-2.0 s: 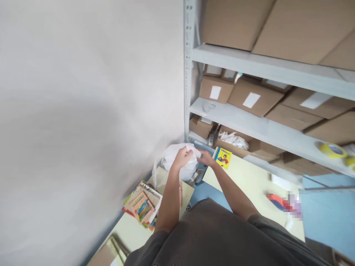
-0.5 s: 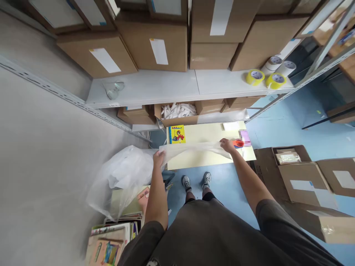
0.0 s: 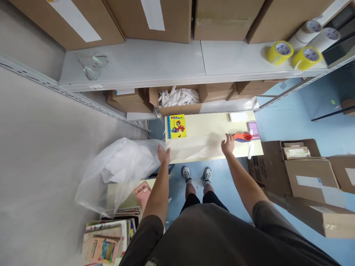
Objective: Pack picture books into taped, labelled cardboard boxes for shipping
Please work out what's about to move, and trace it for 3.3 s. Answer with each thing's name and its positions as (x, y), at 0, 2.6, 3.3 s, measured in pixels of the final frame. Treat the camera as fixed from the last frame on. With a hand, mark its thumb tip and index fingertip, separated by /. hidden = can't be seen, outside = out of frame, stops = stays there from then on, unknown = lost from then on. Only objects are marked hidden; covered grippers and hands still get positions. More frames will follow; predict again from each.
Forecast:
yellow picture book: (177, 126) (178, 149) (177, 150)
left hand: (168, 148)/(160, 144) (173, 159)/(172, 157) (174, 158)/(171, 158)

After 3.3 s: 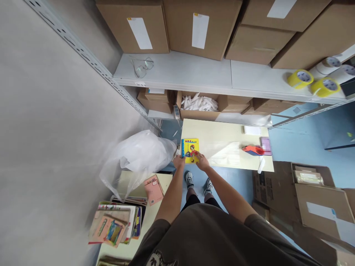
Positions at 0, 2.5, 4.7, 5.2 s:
yellow picture book: (190, 150) (210, 152) (203, 141) (190, 128)
translucent white wrapping sheet: (212, 155) (216, 154) (203, 143) (190, 129)
left hand: (185, 157)/(183, 157) (204, 157)/(201, 155) (195, 150)/(194, 143) (185, 136)/(184, 131)
right hand: (198, 162)/(194, 154) (216, 153)/(219, 155) (208, 142)/(206, 145) (196, 130)/(196, 128)

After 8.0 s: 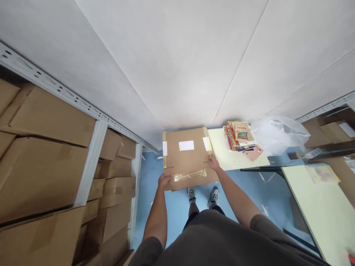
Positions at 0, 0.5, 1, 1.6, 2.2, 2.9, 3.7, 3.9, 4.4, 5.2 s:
left hand: (174, 175)/(169, 174) (173, 181)/(170, 180) (172, 182)/(170, 181) (171, 182)/(170, 180) (173, 177)/(172, 174) (174, 177)/(174, 175) (176, 175)/(175, 172) (176, 175)/(175, 171) (177, 174)/(173, 171) (173, 175)/(170, 172)

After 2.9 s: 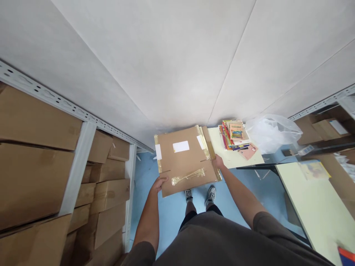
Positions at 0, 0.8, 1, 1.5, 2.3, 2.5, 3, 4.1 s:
cardboard box with white labels: (184, 160) (187, 158) (188, 157) (187, 157) (186, 159) (185, 158) (186, 163) (227, 169)
left hand: (169, 179)/(168, 177) (170, 177)/(169, 174) (171, 177)/(170, 173) (172, 176)/(167, 173) (168, 177)/(165, 174) (167, 177)/(164, 174) (165, 184)/(163, 173) (189, 212)/(182, 178)
right hand: (211, 159)/(211, 155) (208, 163)/(209, 155) (208, 162)/(209, 155) (210, 164)/(211, 155) (210, 170)/(209, 160) (209, 170)/(209, 160) unknown

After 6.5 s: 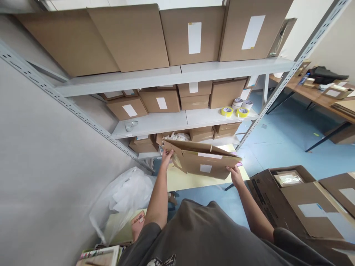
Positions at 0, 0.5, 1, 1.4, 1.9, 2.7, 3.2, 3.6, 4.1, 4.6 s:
cardboard box with white labels: (203, 160) (198, 160) (196, 162) stops
strip of old yellowish tape: hidden hidden hidden hidden (198, 158) (201, 157) (200, 157) (198, 157) (203, 155) (215, 157)
left hand: (175, 148)/(171, 145) (180, 152)/(178, 147) (181, 158)/(173, 147) (180, 156)/(177, 151) (180, 157)/(177, 154) (181, 159)/(178, 154) stops
right hand: (227, 166)/(227, 162) (216, 167)/(219, 156) (213, 168)/(213, 158) (214, 163)/(216, 156) (214, 163)/(217, 156) (212, 162)/(218, 156) (174, 159)/(177, 161) (179, 156)/(179, 158) (196, 154)/(199, 155) (218, 151)/(222, 152)

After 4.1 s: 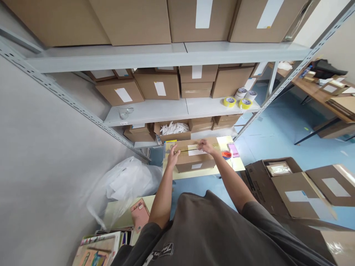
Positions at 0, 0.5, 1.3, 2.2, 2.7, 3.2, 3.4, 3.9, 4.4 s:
strip of old yellowish tape: (201, 146) (213, 148) (278, 185) (235, 203) (205, 187) stops
right hand: (198, 145)/(200, 147) (219, 142)/(224, 144) (287, 175)/(294, 176) (242, 200)/(246, 196) (221, 149)/(222, 142) (225, 142)/(224, 141) (220, 145)/(218, 143) stops

